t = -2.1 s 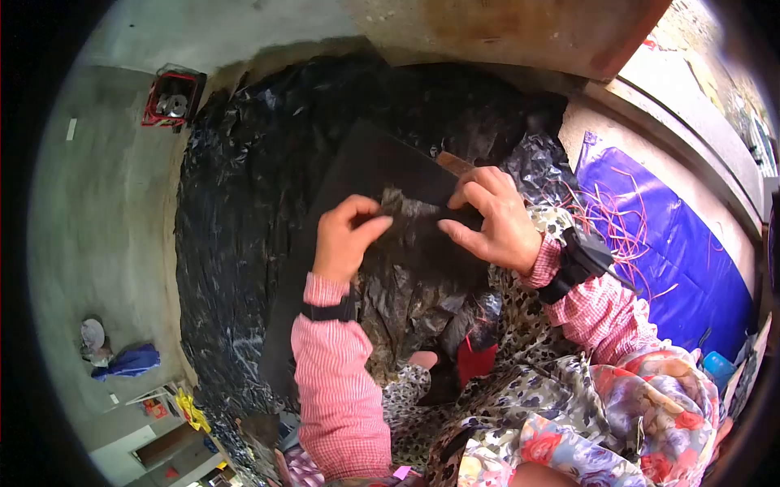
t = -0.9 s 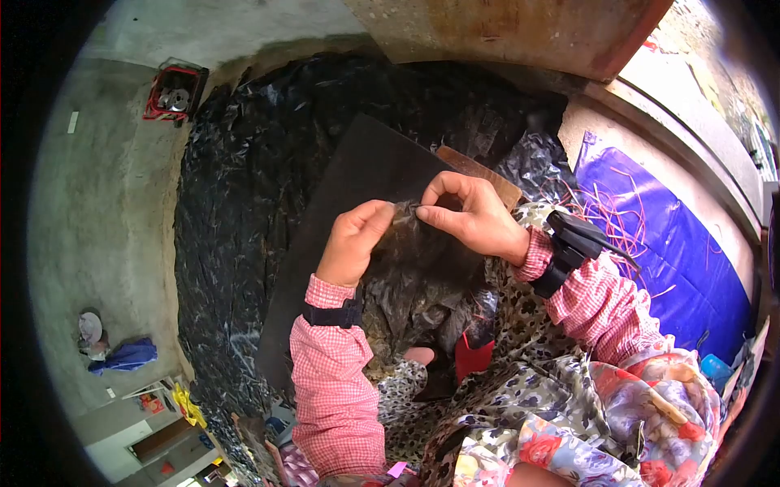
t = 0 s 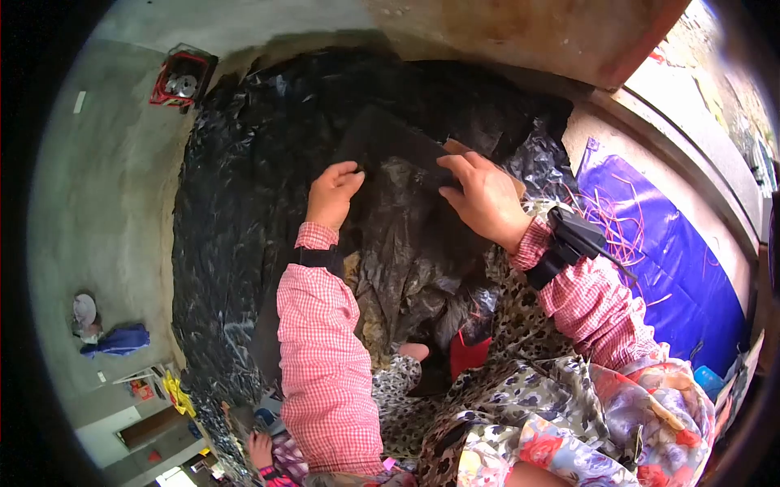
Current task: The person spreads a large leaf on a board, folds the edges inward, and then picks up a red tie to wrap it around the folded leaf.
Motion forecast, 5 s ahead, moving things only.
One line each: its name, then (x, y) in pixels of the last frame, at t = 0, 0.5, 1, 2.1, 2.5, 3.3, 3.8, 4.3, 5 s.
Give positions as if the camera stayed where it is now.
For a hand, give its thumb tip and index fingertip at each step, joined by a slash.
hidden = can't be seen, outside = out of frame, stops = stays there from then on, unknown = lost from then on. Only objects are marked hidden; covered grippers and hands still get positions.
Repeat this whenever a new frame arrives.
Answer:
large dark olive-brown leaf: (405, 258) (401, 286) (387, 283) (384, 281) (384, 276) (399, 276) (397, 258) (389, 271) (379, 284)
left hand: (362, 175)/(352, 163) (388, 249)/(396, 239) (376, 214)/(369, 203) (347, 183)/(352, 182) (342, 183)/(340, 173) (360, 185)/(376, 185) (370, 175)/(360, 169) (378, 208)/(371, 200) (329, 246)/(330, 239)
right hand: (448, 190)/(445, 165) (406, 223)/(388, 213) (400, 229)/(378, 215) (429, 209)/(427, 205) (429, 204)/(427, 201) (377, 182)/(369, 166) (436, 179)/(432, 158) (429, 200)/(424, 182) (423, 179)/(428, 155)

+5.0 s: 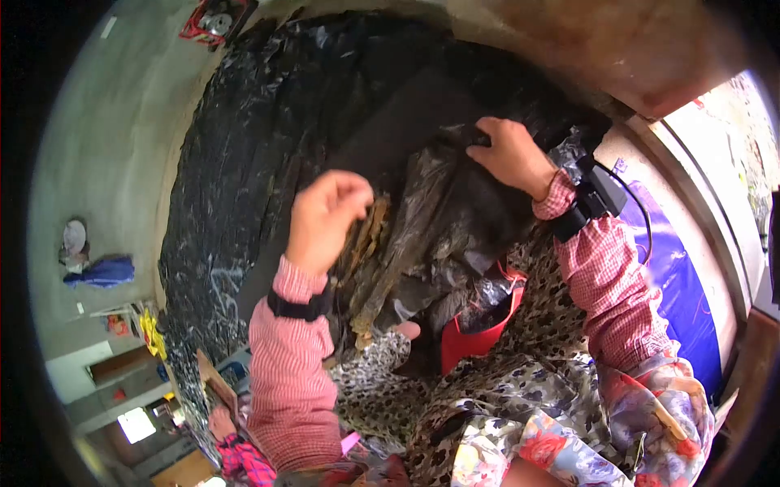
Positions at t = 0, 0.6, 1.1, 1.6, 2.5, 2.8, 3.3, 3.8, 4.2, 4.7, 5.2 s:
large dark olive-brown leaf: (402, 250) (385, 253) (381, 261) (352, 274) (351, 284) (347, 286) (349, 273) (370, 271) (379, 256) (377, 266) (382, 255)
left hand: (365, 196)/(366, 189) (332, 269)/(326, 261) (217, 388)/(208, 373) (291, 454)/(286, 448) (286, 351)/(277, 356) (279, 340)/(281, 364) (308, 322)/(298, 324) (332, 315)/(323, 307) (353, 317)/(336, 289) (329, 314)/(308, 293) (378, 313)/(355, 284)
right hand: (472, 151)/(480, 129) (477, 149)/(480, 116) (459, 221)/(454, 201) (452, 132)/(446, 111) (337, 310)/(322, 299) (337, 309)/(322, 298) (339, 309)/(329, 297) (355, 317)/(316, 301) (373, 280)/(355, 275) (367, 290)/(324, 265) (397, 256)/(372, 247)

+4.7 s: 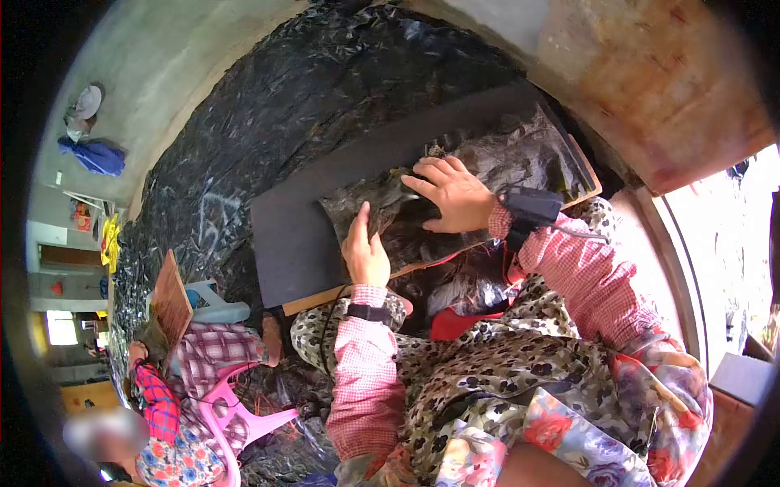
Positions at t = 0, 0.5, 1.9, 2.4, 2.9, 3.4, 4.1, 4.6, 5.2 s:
large dark olive-brown leaf: (451, 197) (454, 193) (459, 191) (455, 191) (463, 193) (458, 192) (460, 186) (463, 187) (443, 199)
left hand: (375, 233)/(366, 203) (421, 249)/(417, 211) (459, 218)/(446, 194) (455, 213)/(439, 189) (424, 183)/(421, 193) (352, 178)/(359, 174) (488, 193)/(483, 180) (484, 207)/(474, 180) (426, 223)/(405, 198)
right hand: (431, 217)/(407, 176) (466, 198)/(449, 182) (557, 155)/(569, 141) (554, 155)/(560, 148) (504, 188)/(506, 176) (461, 191)/(455, 172) (495, 258)/(489, 245) (557, 165)/(562, 159) (477, 179)/(475, 156)

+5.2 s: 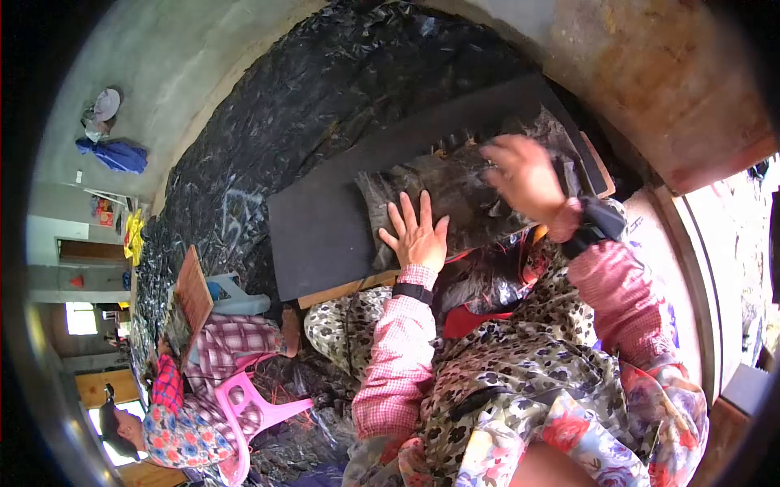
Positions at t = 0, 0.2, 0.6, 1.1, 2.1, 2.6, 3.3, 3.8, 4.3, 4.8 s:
large dark olive-brown leaf: (461, 195) (468, 191) (468, 195) (478, 181) (425, 186) (414, 205) (414, 204) (435, 184) (449, 180) (451, 177)
left hand: (443, 219)/(422, 193) (402, 233)/(382, 212) (372, 270)/(358, 250) (484, 211)/(477, 184) (376, 195)/(380, 186) (363, 189)/(362, 189) (377, 214)/(363, 207) (384, 245)/(379, 236) (391, 223)/(383, 217) (441, 215)/(427, 186)
right hand: (493, 174)/(490, 151) (462, 204)/(452, 181) (465, 203)/(453, 180) (573, 151)/(582, 146) (402, 219)/(401, 211) (436, 218)/(424, 187) (432, 215)/(421, 183) (459, 218)/(447, 199) (456, 269)/(449, 257) (452, 252)/(450, 237)

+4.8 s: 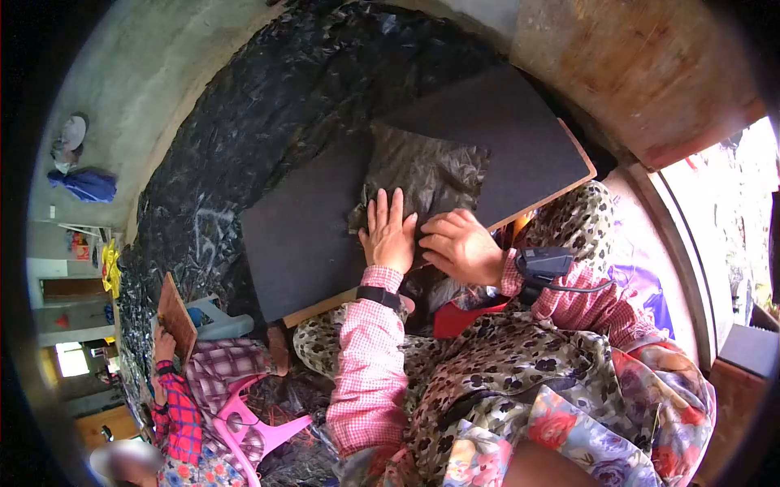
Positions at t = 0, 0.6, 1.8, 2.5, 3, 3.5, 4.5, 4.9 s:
large dark olive-brown leaf: (422, 180) (419, 190) (440, 184) (436, 187) (426, 196) stops
left hand: (414, 219)/(398, 191) (398, 262)/(400, 259) (348, 250)/(349, 224) (353, 243)/(340, 231) (352, 261)/(344, 224) (405, 228)/(389, 202) (324, 270)/(312, 256) (341, 278)/(330, 265)
right hand: (430, 257)/(426, 242) (419, 233)/(417, 219) (547, 131)/(535, 131) (406, 216)/(398, 193) (426, 160)/(423, 162) (474, 168)/(488, 166) (531, 153)/(540, 136) (407, 227)/(397, 201)

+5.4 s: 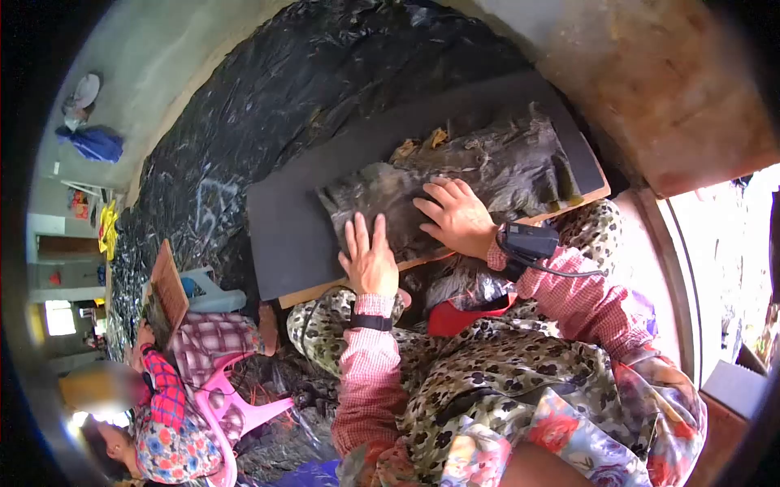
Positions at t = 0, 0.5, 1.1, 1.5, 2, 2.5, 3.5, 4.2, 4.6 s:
large dark olive-brown leaf: (448, 185) (447, 190) (439, 187) (428, 191) (380, 208) (374, 209) (427, 176) stops
left hand: (384, 246)/(379, 216) (414, 219)/(405, 190) (426, 219)/(422, 191) (394, 197)/(401, 184) (333, 206)/(337, 194) (322, 218)/(311, 219) (399, 223)/(397, 223) (375, 211)/(376, 211) (381, 230)/(366, 219)
right hand: (426, 226)/(418, 200) (547, 158)/(561, 148) (543, 153)/(554, 148) (496, 138)/(487, 131) (387, 222)/(378, 206) (405, 220)/(391, 190) (453, 232)/(449, 223) (451, 240)/(447, 231) (452, 243)/(449, 234)

